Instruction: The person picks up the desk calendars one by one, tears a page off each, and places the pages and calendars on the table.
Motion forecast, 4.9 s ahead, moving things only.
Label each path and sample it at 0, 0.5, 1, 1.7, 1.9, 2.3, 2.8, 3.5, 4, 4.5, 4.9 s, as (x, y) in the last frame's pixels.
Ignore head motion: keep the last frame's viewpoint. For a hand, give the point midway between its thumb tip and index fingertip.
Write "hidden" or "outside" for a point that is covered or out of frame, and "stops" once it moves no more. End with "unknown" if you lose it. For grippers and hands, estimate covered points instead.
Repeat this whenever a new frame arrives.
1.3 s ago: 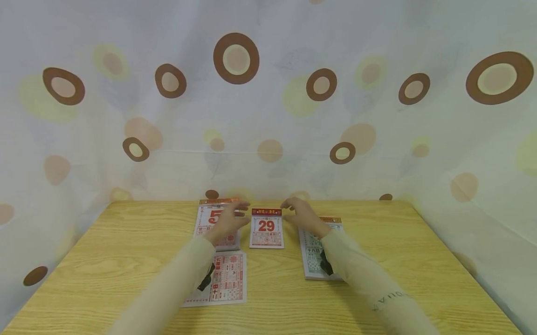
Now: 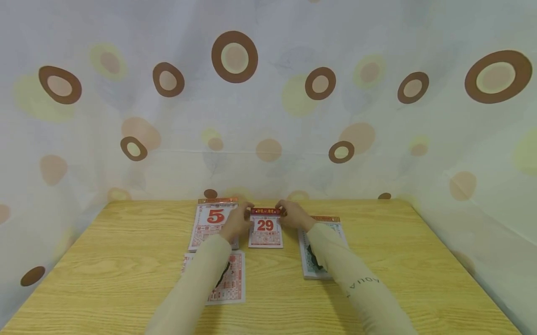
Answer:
small tear-off calendar with red header: (266, 228) (265, 228) (266, 225) (270, 225) (270, 225) (268, 223) (270, 221) (271, 218) (270, 214) stops
calendar page with red 29: (266, 231) (265, 231) (266, 229) (270, 228) (270, 228) (268, 227) (270, 225) (271, 222) (270, 218) stops
left hand: (261, 212) (262, 210) (262, 204) (266, 202) (267, 202) (265, 201) (265, 199) (266, 195) (265, 190) (264, 187) (264, 186)
right hand: (283, 211) (283, 211) (285, 205) (289, 201) (290, 201) (289, 200) (290, 197) (292, 194) (298, 191) (292, 203) (282, 219)

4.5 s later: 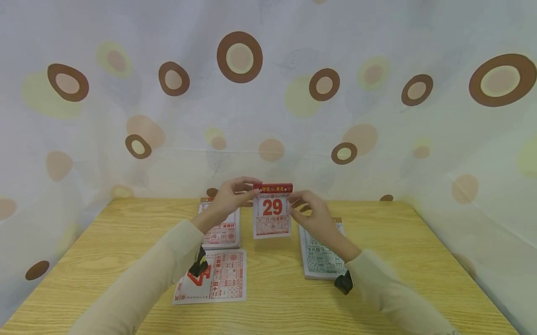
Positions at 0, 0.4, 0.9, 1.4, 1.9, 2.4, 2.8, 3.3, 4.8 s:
calendar page with red 29: (272, 215) (272, 214) (272, 211) (273, 212) (273, 212) (273, 213) (273, 210) (275, 208) (279, 205)
right hand: (294, 202) (284, 218) (277, 227) (274, 228) (274, 228) (278, 226) (283, 220) (293, 213) (301, 212)

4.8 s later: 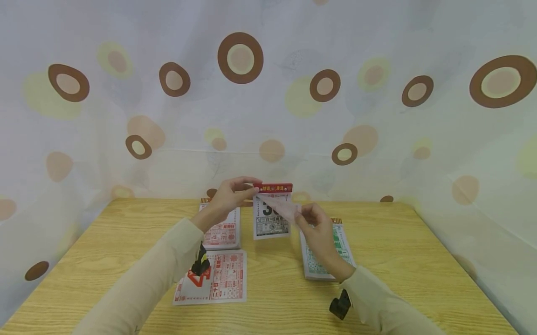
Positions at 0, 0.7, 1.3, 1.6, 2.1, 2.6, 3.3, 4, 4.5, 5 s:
calendar page with red 29: (279, 206) (283, 208) (286, 211) (289, 210) (291, 211) (293, 211) (294, 212) (299, 210) stops
right hand: (302, 212) (305, 211) (310, 209) (313, 208) (316, 208) (317, 207) (318, 206) (322, 205) stops

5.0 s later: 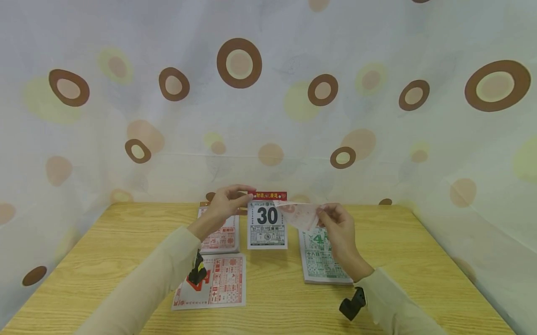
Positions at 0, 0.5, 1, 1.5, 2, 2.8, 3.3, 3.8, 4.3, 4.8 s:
small tear-off calendar with red header: (267, 221) (266, 220) (267, 222) (268, 223) (269, 223) (269, 224) (268, 223) (268, 223) (251, 218) (253, 214)
calendar page with red 29: (300, 215) (299, 215) (300, 214) (301, 217) (302, 218) (302, 220) (302, 219) (302, 220) (319, 210) (317, 213)
left hand: (260, 193) (260, 193) (260, 194) (261, 194) (262, 194) (262, 195) (262, 194) (261, 194) (245, 191) (247, 188)
right hand: (323, 208) (322, 208) (320, 207) (320, 206) (321, 207) (322, 208) (321, 208) (323, 208) (344, 205) (339, 207)

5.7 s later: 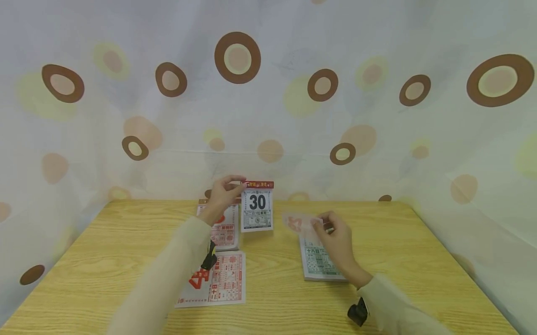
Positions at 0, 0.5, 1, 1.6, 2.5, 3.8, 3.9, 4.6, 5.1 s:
small tear-off calendar with red header: (258, 206) (260, 212) (262, 218) stops
calendar page with red 29: (303, 225) (296, 239) (287, 248) (280, 251) (277, 258) (271, 267) (271, 267) (272, 264) (275, 263)
left hand: (253, 182) (257, 189) (258, 194) (258, 199) (257, 205) (260, 209) stops
right hand: (319, 219) (309, 230) (299, 243) (294, 255) (284, 269) (273, 270) (273, 269) (272, 265) (283, 250)

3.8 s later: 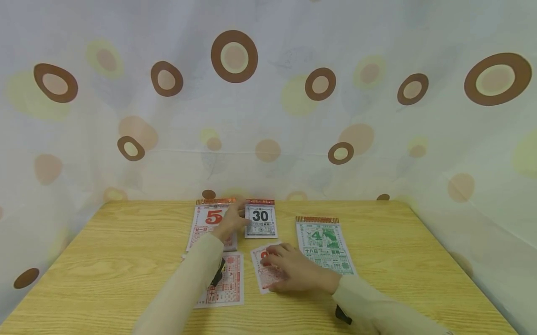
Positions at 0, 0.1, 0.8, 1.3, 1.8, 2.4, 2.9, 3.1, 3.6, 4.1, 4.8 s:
left hand: (258, 209) (258, 209) (259, 208) (260, 207) (273, 213) (295, 223) (303, 225) (305, 225) (307, 228) (306, 228) (305, 220)
right hand: (272, 271) (271, 270) (270, 265) (281, 250) (302, 234) (327, 222) (335, 219) (335, 220) (333, 221) (333, 219) (338, 214)

